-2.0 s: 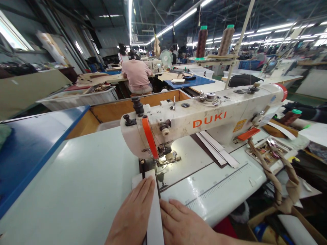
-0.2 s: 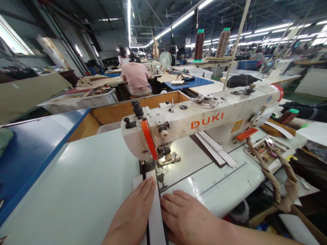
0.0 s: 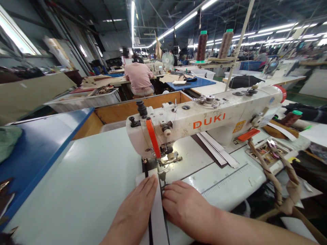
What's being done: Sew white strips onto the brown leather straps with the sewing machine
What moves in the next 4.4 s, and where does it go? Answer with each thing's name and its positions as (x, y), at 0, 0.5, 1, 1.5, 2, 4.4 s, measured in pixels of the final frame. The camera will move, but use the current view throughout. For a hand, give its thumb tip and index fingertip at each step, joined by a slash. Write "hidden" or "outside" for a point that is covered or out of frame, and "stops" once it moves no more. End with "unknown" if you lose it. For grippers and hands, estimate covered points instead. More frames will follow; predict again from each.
brown zippered strap with white edging: (149, 216) (149, 220) (156, 204) (157, 203) (158, 205) (158, 198)
white strip: (158, 214) (158, 219) (164, 204) (165, 201) (164, 204) (166, 196)
left hand: (144, 196)/(157, 183) (148, 198)/(159, 183) (154, 187)/(163, 173) (155, 180)/(165, 168) (155, 179)/(164, 168) unknown
right hand: (163, 211)/(166, 211) (158, 209)/(165, 209) (163, 192)/(169, 195) (163, 186)/(168, 188) (162, 186)/(167, 188) (190, 235)/(183, 233)

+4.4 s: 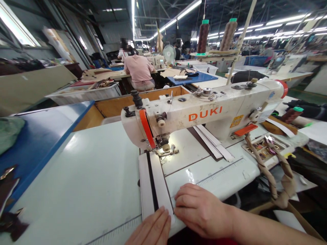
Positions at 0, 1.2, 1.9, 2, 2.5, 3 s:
brown zippered strap with white edging: (153, 187) (152, 187) (153, 186) (152, 184) (149, 164) (146, 154)
white strip: (160, 186) (160, 186) (160, 184) (160, 183) (156, 165) (153, 155)
right hand: (182, 220)/(175, 219) (180, 220)/(173, 220) (175, 217)/(177, 219) (175, 215)/(175, 216) (167, 182)/(168, 184) (162, 165)/(162, 164)

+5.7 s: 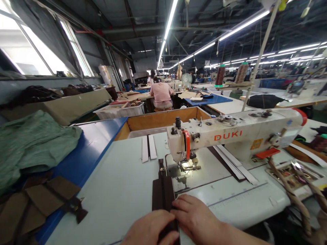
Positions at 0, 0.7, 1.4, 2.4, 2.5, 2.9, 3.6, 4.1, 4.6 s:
brown zippered strap: (163, 199) (168, 185) hidden hidden (158, 201) (168, 209) (166, 206) (181, 213) (184, 206)
white strip: hidden hidden (238, 159) (195, 189) (188, 194) (155, 216) (166, 215) (177, 221) (180, 218)
left hand: (165, 218)/(169, 210) (162, 167)/(163, 160) unknown
right hand: (174, 222)/(170, 215) (174, 216)/(175, 213) (231, 158)/(235, 158) unknown

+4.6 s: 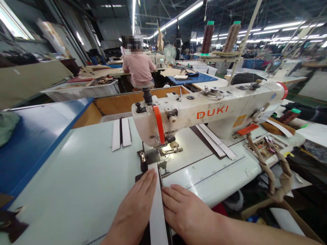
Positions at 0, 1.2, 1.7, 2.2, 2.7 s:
brown zippered strap: (154, 208) (154, 200) (151, 208) (152, 206) (157, 189)
white strip: (157, 208) (158, 201) (158, 207) (159, 207) (164, 189)
left hand: (148, 195)/(157, 176) (147, 194)/(159, 174) (144, 190)/(157, 176) (149, 189)/(160, 176) (156, 172)/(164, 162)
right hand: (165, 224)/(161, 211) (161, 224)/(159, 207) (162, 194)/(163, 194) (159, 195)/(165, 196) (163, 175)/(166, 177)

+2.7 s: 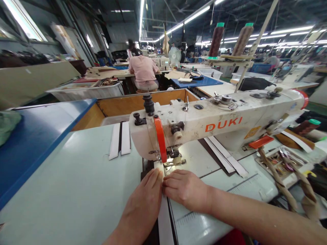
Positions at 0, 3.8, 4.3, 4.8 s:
brown zippered strap: (157, 210) (151, 203) (151, 200) (150, 179)
white strip: (164, 210) (165, 200) (165, 199) (162, 179)
right hand: (164, 193)/(167, 194) outside outside (176, 210)/(179, 211)

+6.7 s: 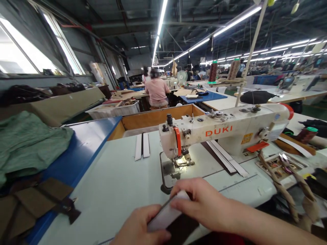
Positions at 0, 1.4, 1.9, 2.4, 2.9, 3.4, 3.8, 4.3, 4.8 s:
brown zippered strap: (176, 223) hidden (164, 188) (163, 189) (163, 200) (164, 201) (173, 210) (170, 204) (169, 199)
white strip: (168, 212) hidden (153, 182) (153, 185) (151, 197) (150, 198) (162, 204) (163, 201) (163, 197)
white strip: hidden (224, 153) (239, 161) (165, 211) (160, 206) (159, 208) (172, 214) (175, 207) (175, 203)
right hand: (178, 204)/(172, 204) (232, 153)/(232, 159) (275, 163)/(268, 163) (184, 185)/(179, 187) (170, 212)/(164, 202) (164, 192)/(162, 188) (177, 227)/(173, 207) (178, 230)/(175, 213) (176, 225)/(174, 214)

